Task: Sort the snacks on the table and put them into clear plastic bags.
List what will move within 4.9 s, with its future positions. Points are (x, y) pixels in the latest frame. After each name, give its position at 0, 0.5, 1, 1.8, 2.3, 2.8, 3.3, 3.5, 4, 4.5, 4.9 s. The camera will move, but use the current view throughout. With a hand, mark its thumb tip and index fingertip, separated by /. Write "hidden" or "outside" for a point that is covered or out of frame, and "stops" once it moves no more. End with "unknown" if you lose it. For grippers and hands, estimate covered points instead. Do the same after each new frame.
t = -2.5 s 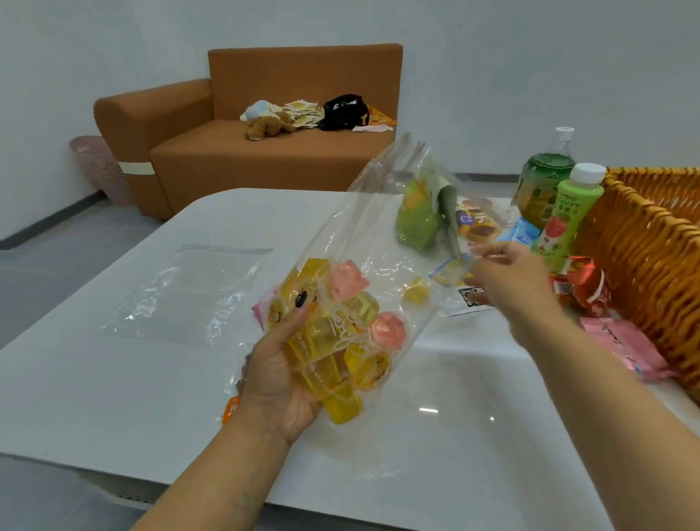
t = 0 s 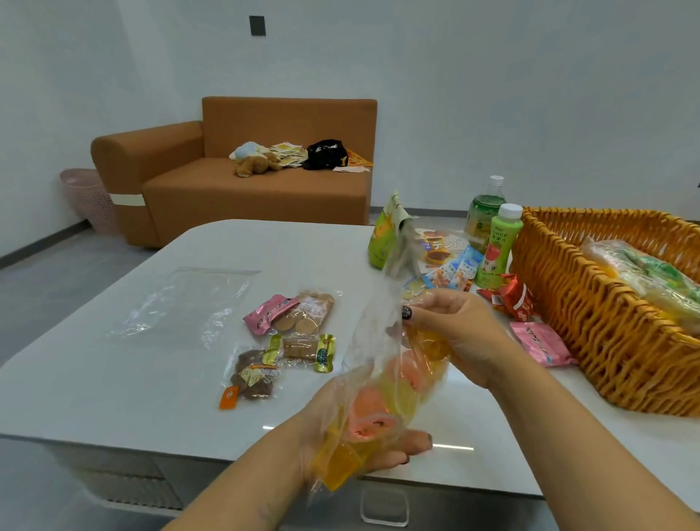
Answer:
clear plastic bag of jelly cups: (377, 400) (385, 369) (396, 382) (395, 402) (398, 396) (395, 402) (398, 409) (397, 409) (395, 410) (401, 412) (402, 409)
right hand: (403, 318)/(405, 317) (413, 309)/(411, 313) (452, 334)/(454, 341) (441, 348)/(433, 343) (454, 332)/(433, 332) (444, 339)/(440, 339) (467, 379)/(459, 363) (469, 385)/(458, 371) (467, 399)/(454, 390) (464, 398)/(448, 395) (474, 388)/(455, 388)

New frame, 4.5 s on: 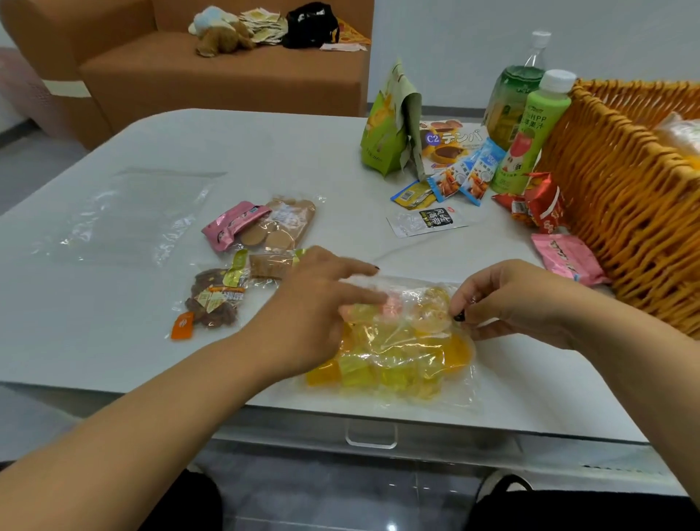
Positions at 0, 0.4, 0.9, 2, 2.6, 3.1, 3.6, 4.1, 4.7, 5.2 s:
clear plastic bag of jelly cups: (394, 343) (395, 343) (389, 345) (384, 328) (380, 337) (385, 363) (400, 377) (368, 380) (386, 389) outside
left hand: (332, 308)/(380, 298) (377, 353)/(396, 311) (370, 397)/(368, 295) (363, 363)/(338, 269) (368, 380)/(342, 277) (327, 369)/(333, 304) (354, 356)/(351, 286) (361, 314)/(338, 306) (367, 299)/(353, 281) (604, 214)/(609, 213)
right hand: (471, 325)/(453, 322) (486, 314)/(461, 313) (393, 384)/(425, 337) (381, 363)/(420, 307) (383, 270)/(398, 236) (384, 347)/(412, 318) (398, 363)/(384, 337) (351, 359)/(371, 324) (370, 379)/(366, 323) outside

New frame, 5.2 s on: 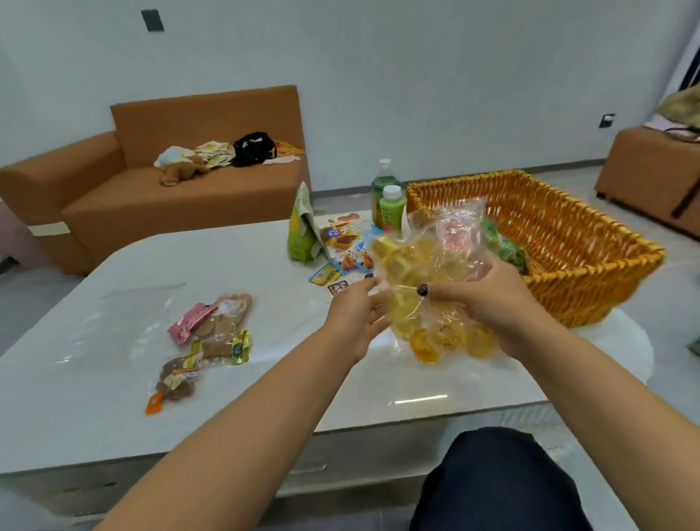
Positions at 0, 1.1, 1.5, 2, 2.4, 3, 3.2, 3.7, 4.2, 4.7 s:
clear plastic bag of jelly cups: (435, 287) (534, 242) (538, 253) (528, 250) (530, 258) (484, 247) stops
clear plastic bag with white lettering: (115, 325) (115, 325) (115, 325) (115, 325) (115, 325) (115, 325) (115, 325) (115, 325) (131, 324) (207, 271)
left hand: (381, 282)/(391, 279) (484, 263)/(440, 238) (481, 262)/(440, 237) (483, 262)/(440, 237) (492, 264)/(442, 236) (368, 296)/(379, 266) (286, 336)/(298, 310) (143, 340)/(128, 317) (115, 354)/(129, 344) (146, 302)/(155, 295)
right hand: (424, 289)/(449, 258) (534, 255)/(547, 237) (506, 226)/(529, 233) (514, 212)/(521, 226) (512, 232)/(523, 245) (415, 264)/(411, 251) (343, 322)/(335, 309) (263, 354)/(259, 350) (271, 355)/(269, 348) (303, 320)/(313, 305)

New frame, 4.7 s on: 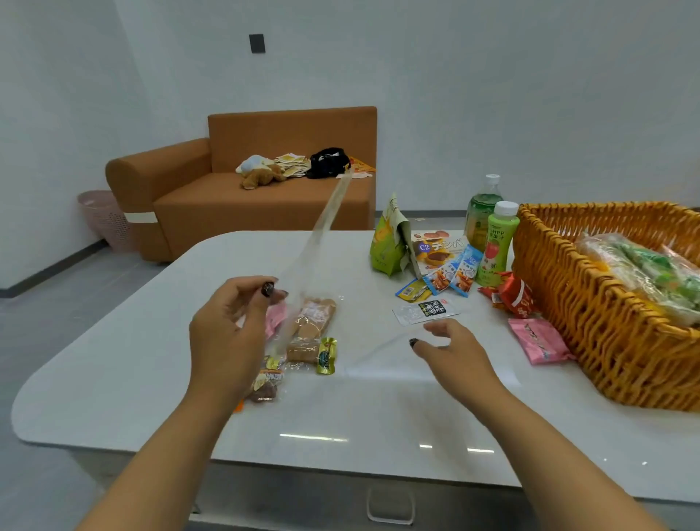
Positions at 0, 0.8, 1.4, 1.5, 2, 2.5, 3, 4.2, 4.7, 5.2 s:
clear plastic bag with white lettering: (301, 268) (353, 359) (369, 353) (368, 352) (358, 314) (373, 306) (397, 324) (434, 414) (414, 403) (288, 327)
left hand: (262, 288)/(274, 281) (261, 339)/(280, 331) (323, 353)/(309, 336) (322, 346)/(319, 331) (316, 297)/(326, 283) (335, 314)/(340, 301) (316, 321)/(335, 301) (330, 463)/(326, 360) (308, 463)/(311, 375) (229, 378)/(205, 342)
right hand: (411, 337)/(421, 322) (429, 320)/(423, 315) (440, 298)/(422, 304) (443, 297)/(431, 305) (379, 303)/(398, 252) (389, 294)/(402, 256) (457, 294)/(430, 322) (331, 447)/(309, 415) (289, 418)/(275, 398) (346, 307)/(340, 304)

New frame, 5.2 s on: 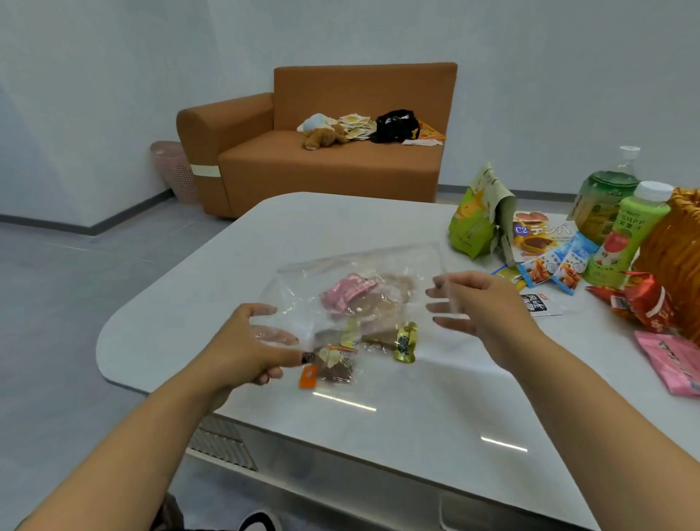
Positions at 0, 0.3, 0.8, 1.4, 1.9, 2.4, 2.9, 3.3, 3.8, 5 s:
clear plastic bag with white lettering: (355, 301) (315, 237) (314, 238) (313, 226) (399, 259) (493, 315) (475, 306) (483, 319) (476, 324) (575, 439)
clear packet of round brown biscuits: (383, 298) (383, 298) (370, 297) (396, 289) (604, 292) (655, 379) (664, 364) (591, 355) (579, 354) (470, 413)
left hand: (308, 354)/(281, 309) (296, 296)/(250, 274) (294, 299)/(247, 272) (296, 289)/(247, 263) (357, 314)/(313, 267) (438, 386)/(407, 305) (408, 365)/(380, 303) (421, 383)/(389, 313) (407, 380)/(380, 315) (460, 353)/(479, 366)
right hand: (443, 292)/(435, 287) (411, 284)/(421, 292) (364, 289)/(394, 295) (383, 294)/(399, 294) (604, 283)/(581, 262) (658, 362)/(614, 346) (664, 346)/(629, 337) (615, 348)/(563, 326) (600, 351)/(546, 326) (502, 413)/(489, 396)

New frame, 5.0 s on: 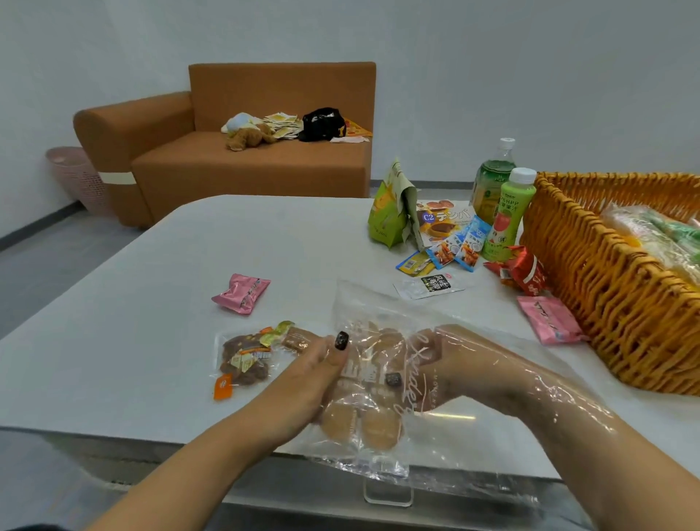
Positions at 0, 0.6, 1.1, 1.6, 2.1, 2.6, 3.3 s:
clear plastic bag with white lettering: (443, 394) (406, 364) (336, 288) (332, 285) (309, 259) (310, 266) (308, 273)
clear packet of round brown biscuits: (366, 389) (329, 374) (286, 324) (288, 314) (270, 296) (269, 307) (268, 310)
red and orange snack packet: (526, 269) (526, 269) (526, 269) (513, 261) (461, 282) (446, 312) (461, 295)
left hand: (345, 334)/(369, 344) (310, 329)/(334, 330) (257, 296)/(289, 302) (264, 282)/(291, 289) (239, 275)/(268, 279) (241, 286)/(268, 291) (238, 283)/(269, 286)
right hand: (396, 383)/(388, 370) (385, 333)/(376, 331) (490, 278)/(514, 254) (502, 267)/(511, 241) (462, 258)/(452, 250) (437, 298)/(428, 286) (443, 296)/(441, 285)

